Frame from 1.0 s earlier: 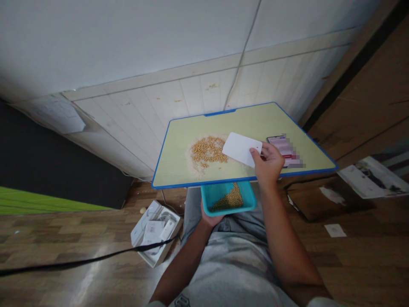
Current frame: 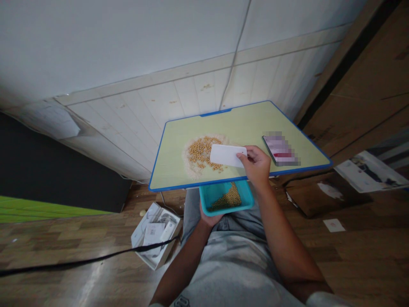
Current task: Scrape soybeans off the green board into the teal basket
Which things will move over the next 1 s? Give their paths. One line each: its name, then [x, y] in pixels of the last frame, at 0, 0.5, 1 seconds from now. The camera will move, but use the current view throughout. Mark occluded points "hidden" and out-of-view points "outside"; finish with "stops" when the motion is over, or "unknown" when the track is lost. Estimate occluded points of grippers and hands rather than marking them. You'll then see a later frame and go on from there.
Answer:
white plastic scraper card: [228, 155] [226, 161] [227, 164]

